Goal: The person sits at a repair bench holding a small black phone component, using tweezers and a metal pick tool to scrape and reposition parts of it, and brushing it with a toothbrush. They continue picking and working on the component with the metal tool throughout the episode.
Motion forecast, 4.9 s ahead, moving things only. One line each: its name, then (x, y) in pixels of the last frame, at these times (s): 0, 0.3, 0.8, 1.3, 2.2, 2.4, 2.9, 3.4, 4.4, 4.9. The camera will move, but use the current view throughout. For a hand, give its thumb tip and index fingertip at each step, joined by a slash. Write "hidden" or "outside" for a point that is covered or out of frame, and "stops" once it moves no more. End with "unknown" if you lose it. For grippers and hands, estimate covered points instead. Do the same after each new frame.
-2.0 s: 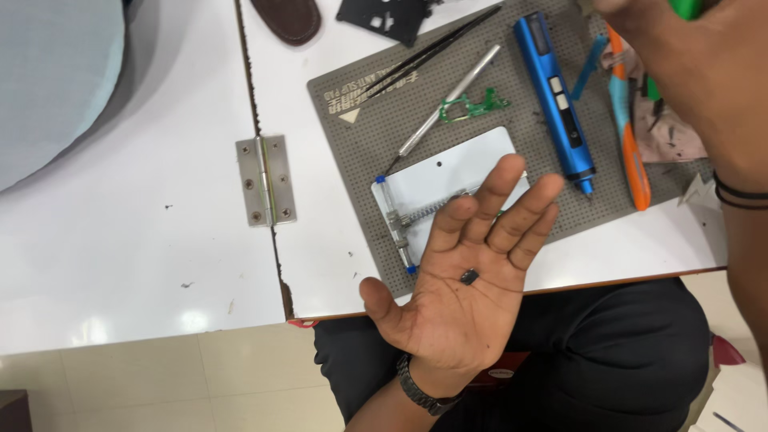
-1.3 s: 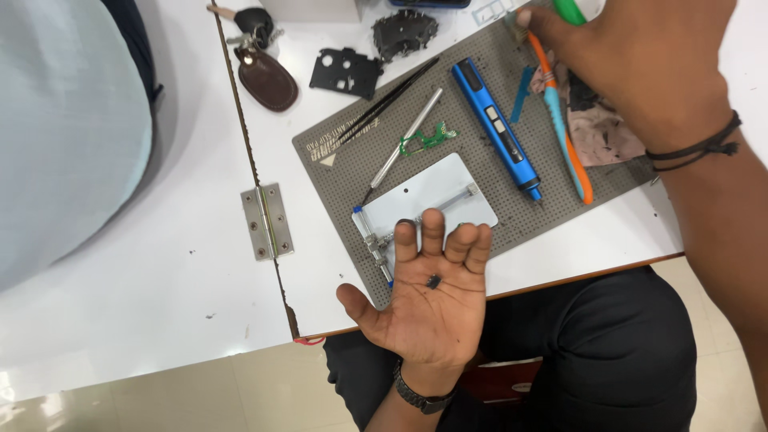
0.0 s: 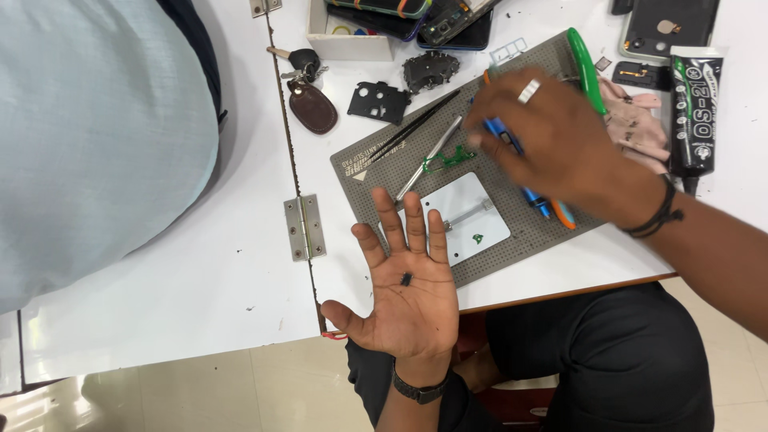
small black phone component: (407, 280) (409, 270) (418, 245) (413, 246) (349, 187) (372, 202) (366, 253) (366, 285) (384, 294) (380, 297)
black tweezers: (408, 130) (408, 130) (408, 130) (402, 123) outside (455, 33) (527, 208) (532, 252) (530, 264) (525, 274)
left hand: (321, 307)/(363, 229) (327, 293)/(365, 218) (341, 261)/(383, 181) (336, 266)/(379, 183) (262, 189)/(298, 120) (283, 205)/(320, 136) (272, 272)/(318, 174) (271, 309)/(323, 214) (277, 306)/(367, 235) (269, 309)/(370, 249)
right hand: (480, 141)/(478, 125) (481, 164)/(462, 162) (434, 105)/(414, 104) (395, 125)/(384, 114) outside (432, 13)/outside (489, 232)/(481, 207) (510, 270)/(498, 250) (512, 284)/(494, 258) (500, 297)/(485, 269)

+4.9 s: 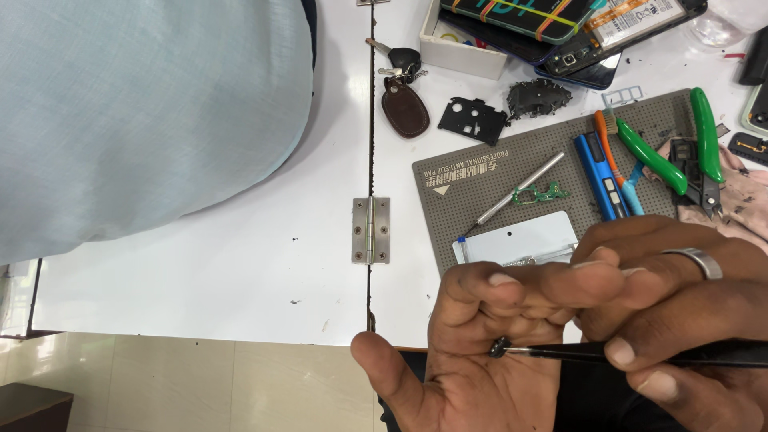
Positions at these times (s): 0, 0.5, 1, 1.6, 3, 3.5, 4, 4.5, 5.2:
small black phone component: (499, 347) (499, 345) (490, 348) (490, 344) (543, 323) (550, 315) (553, 324) (572, 323) (561, 321)
black tweezers: (654, 354) (653, 353) (563, 383) (552, 379) (662, 312) (665, 296) (673, 288) (685, 305) (665, 356)
left hand: (353, 328)/(507, 295) (365, 335)/(547, 297) (359, 317)/(491, 314) (363, 305)/(488, 310) (538, 310)/(537, 305) (565, 314)/(538, 310) (636, 332)/(556, 296) (609, 335)/(576, 295) (580, 315)/(560, 278)
right hand: (639, 377)/(626, 343) (638, 372)/(623, 335) (579, 415)/(593, 395) (587, 390)/(580, 364) (741, 295)/(666, 287) (738, 267)/(670, 274) (727, 251)/(662, 263) outside/(699, 285) outside/(702, 370)

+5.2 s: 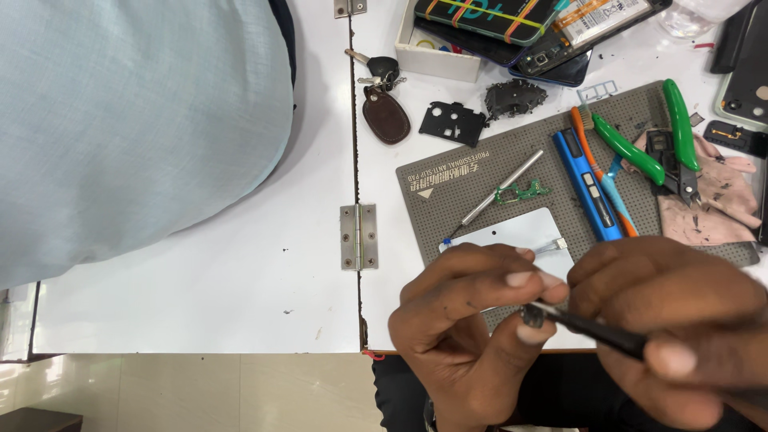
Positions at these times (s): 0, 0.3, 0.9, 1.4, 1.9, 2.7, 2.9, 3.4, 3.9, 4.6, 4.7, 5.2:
small black phone component: (533, 316) (507, 324) (519, 328) (501, 340) (513, 344) (534, 350) (537, 349) (548, 355) (531, 295) (537, 281) (535, 278) (525, 272)
black tweezers: (630, 344) (577, 366) (589, 373) (610, 407) (645, 393) (647, 389) (653, 384) (647, 390) (660, 383) (655, 343) (656, 341) (650, 294)
left hand: (551, 309)/(532, 274) (515, 321)/(507, 289) (493, 322)/(505, 303) (478, 355)/(485, 319) (488, 355)/(494, 325) (506, 357)/(507, 331) (513, 356)/(510, 331) (517, 350)/(513, 330) (514, 297)/(503, 284) (530, 279)/(512, 275) (527, 276)/(510, 273) (510, 273)/(505, 273)
right hand: outside/(661, 356) (587, 390)/(585, 337) (571, 406)/(582, 379) (610, 412)/(598, 387) (602, 388)/(618, 371) (660, 392)/(603, 358) (670, 371)/(600, 350) (659, 393)/(593, 359) (574, 351)/(590, 341) (660, 383)/(655, 344) (668, 376)/(654, 342) (733, 327)/(683, 281)

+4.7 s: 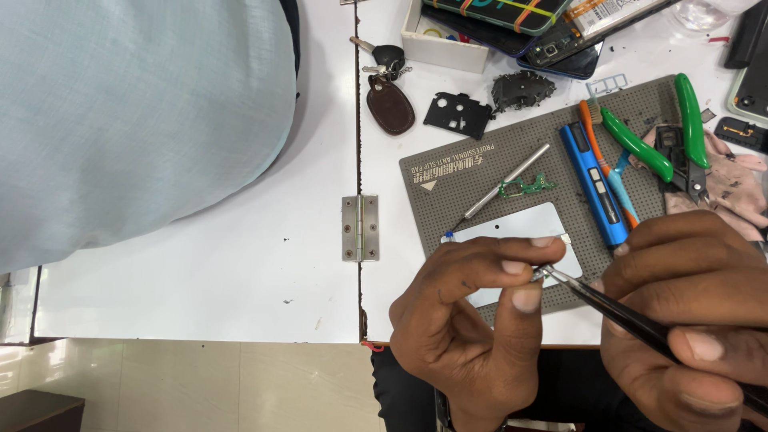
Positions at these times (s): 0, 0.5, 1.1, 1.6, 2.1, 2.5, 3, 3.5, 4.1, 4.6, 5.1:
small black phone component: (539, 272) (528, 267) (532, 280) (531, 208) (530, 147) (530, 147) (530, 147) (499, 173) (472, 211) (449, 242) (475, 236)
black tweezers: (660, 338) (657, 291) (665, 283) (662, 221) (690, 178) (590, 96) (563, 102) (574, 108) (577, 155) (615, 196) (580, 215)
left hand: (532, 271)/(515, 266) (515, 266)/(509, 266) (544, 286)/(513, 256) (510, 230)/(501, 209) (495, 212)/(487, 197) (473, 203)/(473, 185) (459, 212)/(455, 195) (477, 206)/(460, 183) (469, 239)/(450, 154) (358, 227)/(434, 177) (375, 229)/(458, 169)
right hand: (671, 374)/(658, 340) (741, 326)/(691, 278) (744, 309)/(692, 264) (732, 252)/(682, 216) (747, 188)/(685, 154) (554, 111)/(583, 115) (539, 122)/(557, 123) (533, 132)/(544, 141) (510, 190)/(520, 190) (517, 224)/(528, 198) (542, 222)/(537, 187)

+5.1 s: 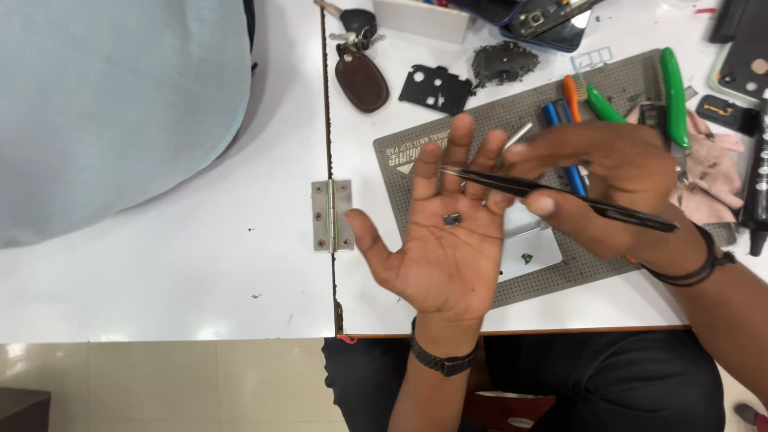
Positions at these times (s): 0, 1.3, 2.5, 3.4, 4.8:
small black phone component: (452, 220) (458, 247) (521, 256) (509, 260) (458, 212)
black tweezers: (562, 198) (594, 262) (640, 294) (613, 265) (596, 126)
orange and blue toothbrush: (574, 106) (574, 106) (574, 106) (574, 106) (594, 174)
left hand: (347, 215)/(434, 149) (329, 249)/(450, 206) (519, 260)/(509, 238) (509, 253)/(503, 235) (468, 217)/(456, 198)
right hand: (522, 206)/(518, 168) (520, 257)/(532, 243) (597, 311)/(616, 282) (533, 271)/(548, 259) (565, 141)/(607, 147)

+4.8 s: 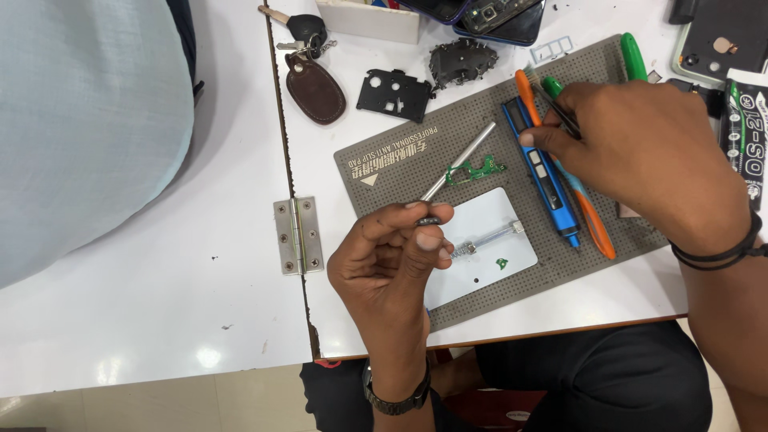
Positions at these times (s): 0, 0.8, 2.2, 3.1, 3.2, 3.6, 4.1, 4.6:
small black phone component: (427, 221) hidden hidden (511, 260) (508, 256) (500, 238) (490, 236) (483, 227)
black tweezers: (564, 116) (548, 234) (578, 238) hidden hidden hidden hidden (530, 232)
orange and blue toothbrush: (564, 168) (520, 240) (541, 242) (605, 232) (606, 224) (580, 217) (562, 221) (496, 233)
left hand: (435, 229)/(422, 208) (405, 235)/(408, 214) (464, 241)/(455, 237) (504, 262)/(507, 256) (507, 261)/(504, 246) (491, 246)/(485, 214) (483, 247)/(485, 215) (438, 228)/(441, 199)
right hand: (534, 135)/(578, 137) (505, 267)/(507, 235) (518, 254)/(526, 227) (530, 269)/(514, 235) (531, 264)/(519, 235) (508, 247)/(514, 192) (532, 250)/(530, 202) (493, 244)/(504, 226)

